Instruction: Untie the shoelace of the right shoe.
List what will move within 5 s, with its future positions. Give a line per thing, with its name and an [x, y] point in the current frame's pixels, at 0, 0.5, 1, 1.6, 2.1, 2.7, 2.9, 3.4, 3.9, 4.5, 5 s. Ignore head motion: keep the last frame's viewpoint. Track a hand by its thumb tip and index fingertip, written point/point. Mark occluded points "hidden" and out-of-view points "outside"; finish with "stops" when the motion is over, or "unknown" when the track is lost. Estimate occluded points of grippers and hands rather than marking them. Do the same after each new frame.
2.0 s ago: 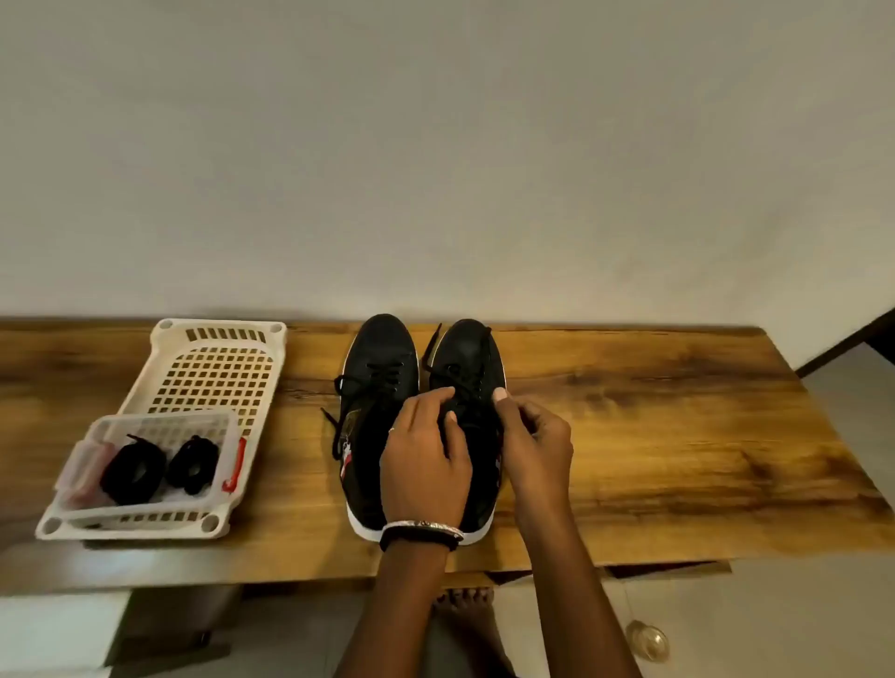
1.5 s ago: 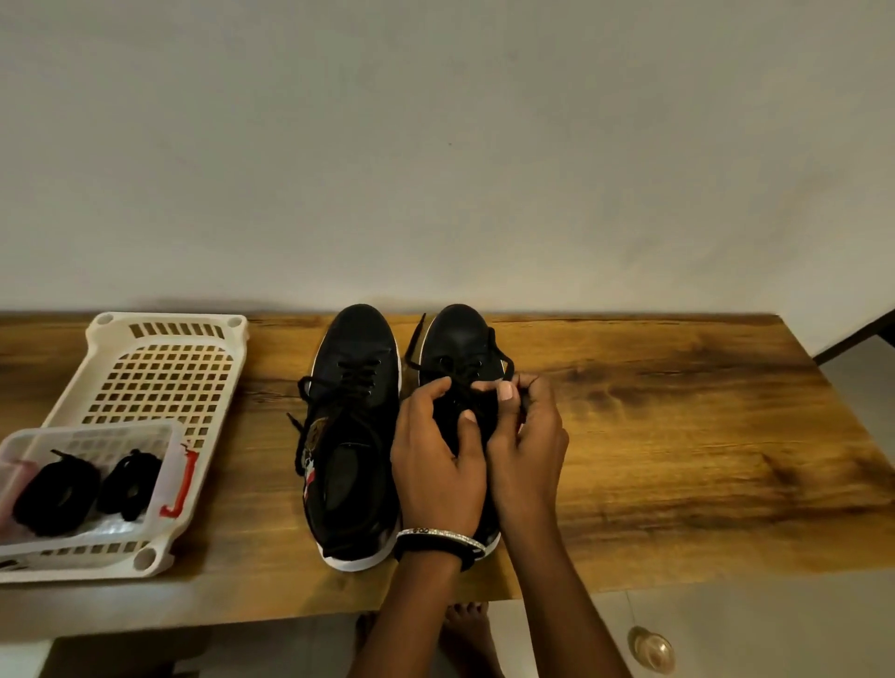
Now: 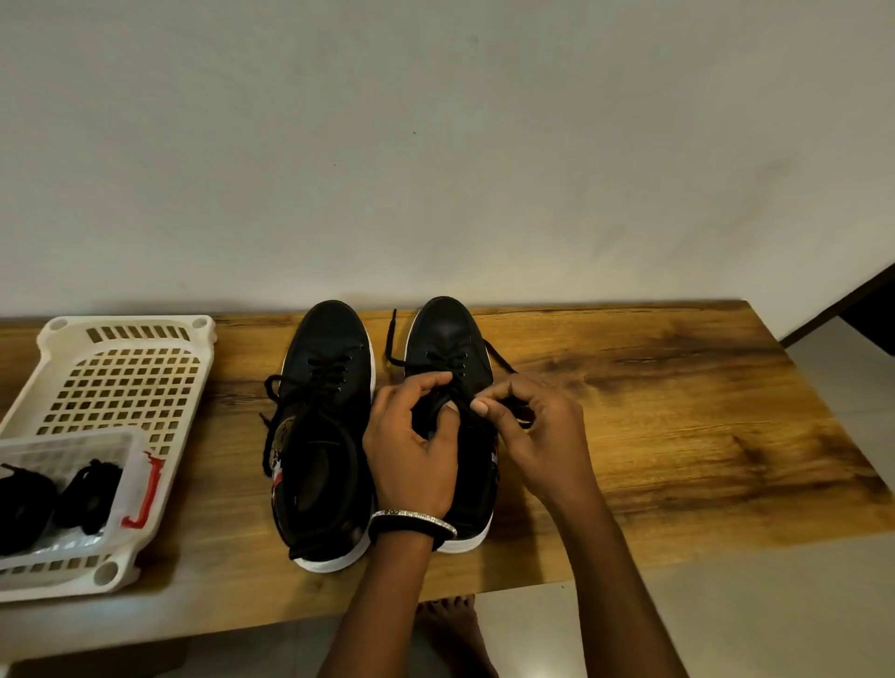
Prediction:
black shoelace: [461, 387] [464, 386] [473, 395] [483, 408] [489, 421] [486, 399] [493, 398] [483, 399] [479, 402] [471, 394] [480, 399]
black sneaker with white sole: [452, 419] [453, 421] [460, 430] [460, 444] [466, 444] [473, 431] stops
left hand: [449, 402]/[449, 373] [449, 402]/[449, 373] [457, 413]/[456, 384] [451, 425]/[450, 396] [461, 427]/[455, 399] [466, 415]/[464, 385] [466, 414]/[462, 385] [476, 407]/[474, 394] [425, 380]/[438, 379] [443, 393]/[390, 388] [476, 402]/[473, 399]
right hand: [480, 400]/[477, 402] [491, 376]/[499, 379] [526, 367]/[524, 383] [531, 386]/[526, 390] [579, 383]/[578, 391] [522, 382]/[528, 395] [586, 375]/[574, 385] [488, 411]/[486, 390] [501, 423]/[504, 405] [499, 398]/[489, 381] [492, 399]/[489, 402]

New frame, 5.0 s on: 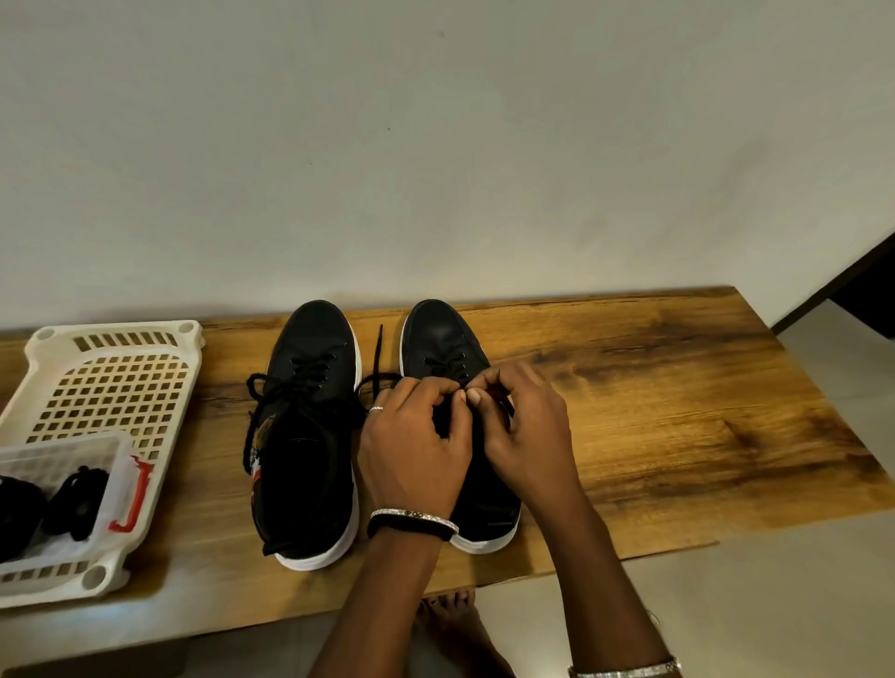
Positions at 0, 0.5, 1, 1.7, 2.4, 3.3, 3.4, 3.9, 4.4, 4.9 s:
black shoelace: [463, 390] [463, 391] [481, 389] [497, 395] [493, 382] [472, 409] [467, 410] [467, 394] [462, 386] [486, 372]
black sneaker with white sole: [460, 422] [461, 423] [458, 424] [459, 422] [469, 423] [469, 423] [469, 423] [469, 423] [469, 418] [481, 407]
left hand: [459, 393]/[456, 391] [440, 383]/[446, 386] [436, 384]/[442, 387] [434, 383]/[442, 387] [444, 386]/[451, 386] [353, 326]/[395, 343] [410, 339]/[429, 371] [435, 440]/[419, 432] [373, 401]/[373, 326] [443, 379]/[440, 353]
right hand: [475, 390]/[472, 393] [492, 382]/[487, 365] [546, 380]/[538, 379] [577, 412]/[570, 400] [540, 365]/[533, 369] [501, 372]/[504, 384] [484, 387]/[487, 392] [488, 403]/[488, 386] [492, 398]/[495, 381] [508, 388]/[509, 359]

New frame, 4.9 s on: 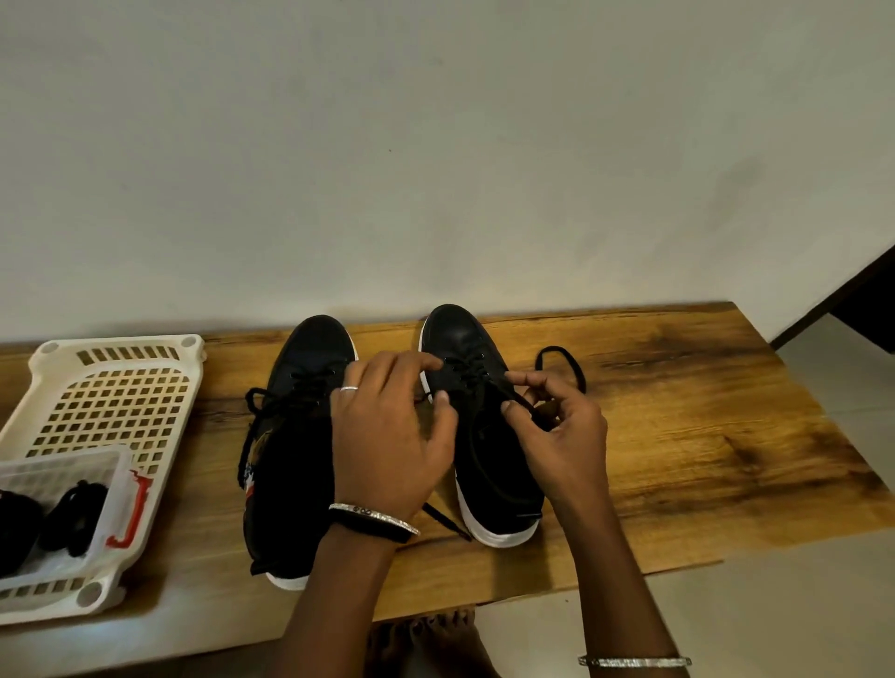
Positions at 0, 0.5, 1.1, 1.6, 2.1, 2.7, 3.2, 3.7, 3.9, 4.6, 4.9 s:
black shoelace: [484, 387] [475, 395] [475, 397] [477, 398] [469, 397] [461, 397] [476, 397] [468, 399] [473, 398] [471, 396] [463, 396]
black sneaker with white sole: [480, 422] [470, 429] [468, 435] stops
left hand: [441, 394]/[438, 369] [473, 410]/[461, 389] [479, 404]/[475, 388] [475, 408]/[472, 400] [447, 393]/[442, 377] [415, 383]/[422, 383] [477, 407]/[474, 400] [442, 389]/[448, 357] [464, 401]/[465, 398] [467, 392]/[466, 384] [430, 374]/[432, 382]
right hand: [506, 403]/[507, 374] [480, 406]/[486, 385] [490, 400]/[490, 410] stops

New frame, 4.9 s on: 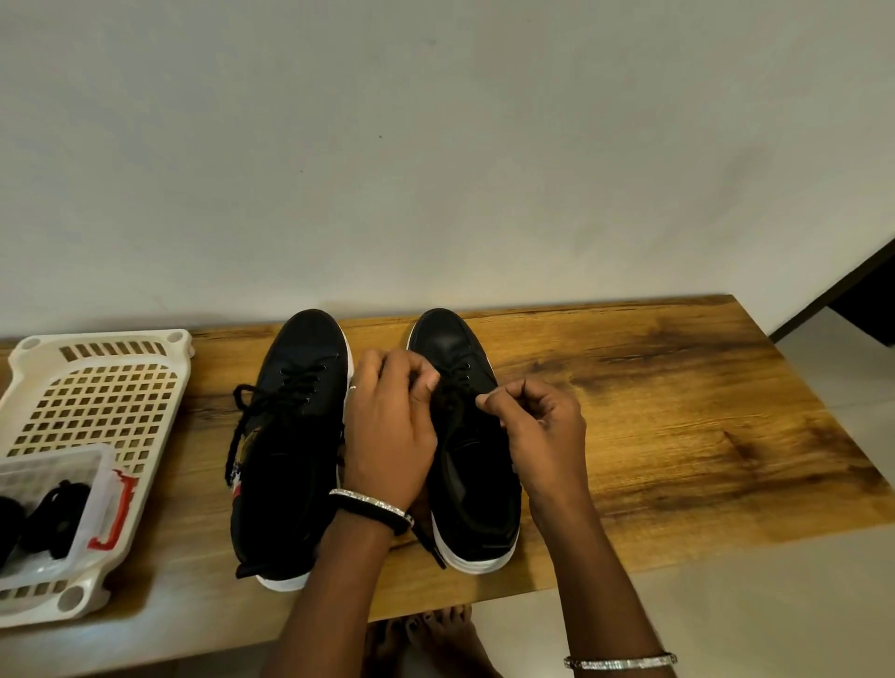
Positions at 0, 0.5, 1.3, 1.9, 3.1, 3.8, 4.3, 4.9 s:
left hand: [425, 369]/[426, 377] [446, 373]/[452, 368] [432, 395]/[427, 376] [448, 412]/[431, 423] [442, 406]/[427, 421] stops
right hand: [482, 398]/[485, 410] [482, 398]/[485, 408] [472, 406]/[456, 384] [494, 385]/[498, 402] [457, 410]/[457, 399] [452, 406]/[451, 392] [482, 388]/[490, 365] [510, 388]/[516, 380]

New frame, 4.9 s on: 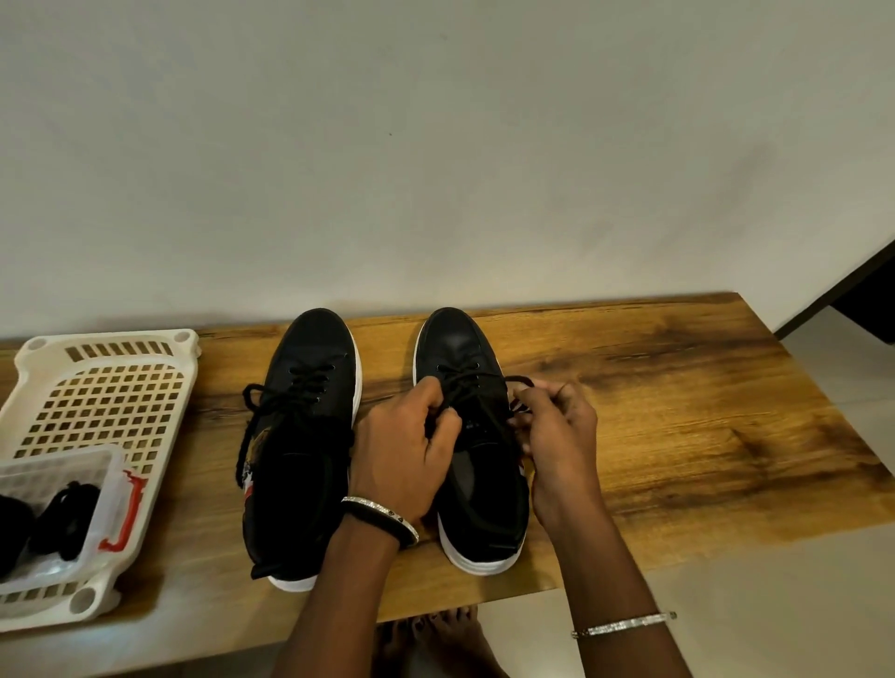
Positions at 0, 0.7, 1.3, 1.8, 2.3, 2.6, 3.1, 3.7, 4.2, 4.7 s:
black shoelace: [478, 390] [477, 397] [475, 398] [484, 426] [475, 415] [477, 410] [478, 422] [470, 417] [459, 409] [474, 413]
black sneaker with white sole: [470, 438] [468, 438] [470, 443] [475, 456] [469, 469] [467, 460] [462, 467] [459, 467] [464, 459] [469, 460]
left hand: [451, 405]/[439, 422] [450, 405]/[438, 422] [447, 406]/[433, 425] [448, 444]/[442, 433] [452, 412]/[449, 395] [464, 404]/[470, 381] [450, 399]/[449, 398] [458, 403]/[457, 363] [410, 385]/[423, 394] [463, 389]/[457, 390]
right hand: [518, 387]/[525, 379] [536, 395]/[534, 394] [526, 389]/[525, 393] [500, 449]/[498, 432] [483, 443]/[491, 427] [500, 424]/[494, 422] [496, 429]/[487, 442] [478, 423]/[479, 433] [489, 417]/[488, 427] [485, 414]/[487, 423]

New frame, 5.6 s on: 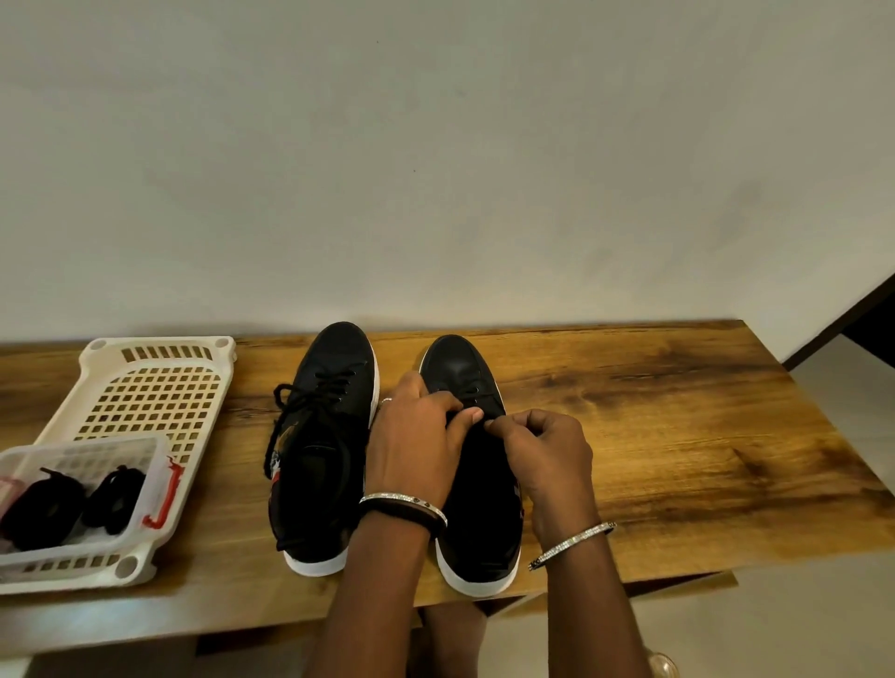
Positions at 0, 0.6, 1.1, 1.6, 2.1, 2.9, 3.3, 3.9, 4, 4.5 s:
black shoelace: [477, 417] [461, 415] [463, 417] [448, 413] [454, 414] [451, 415] [447, 413] [461, 408] [456, 415] [464, 410]
left hand: [480, 399]/[460, 393] [404, 371]/[420, 377] [444, 399]/[445, 402] [408, 368]/[399, 393] [419, 383]/[420, 396] [450, 433]/[437, 434] [441, 422]/[433, 436] stops
right hand: [489, 418]/[490, 427] [487, 421]/[491, 430] [486, 425]/[490, 431] [487, 424]/[489, 429] [490, 423]/[488, 427] [463, 419]/[463, 404] [456, 421]/[455, 409] [467, 411]/[472, 388] [457, 426]/[455, 410] [499, 407]/[504, 405]

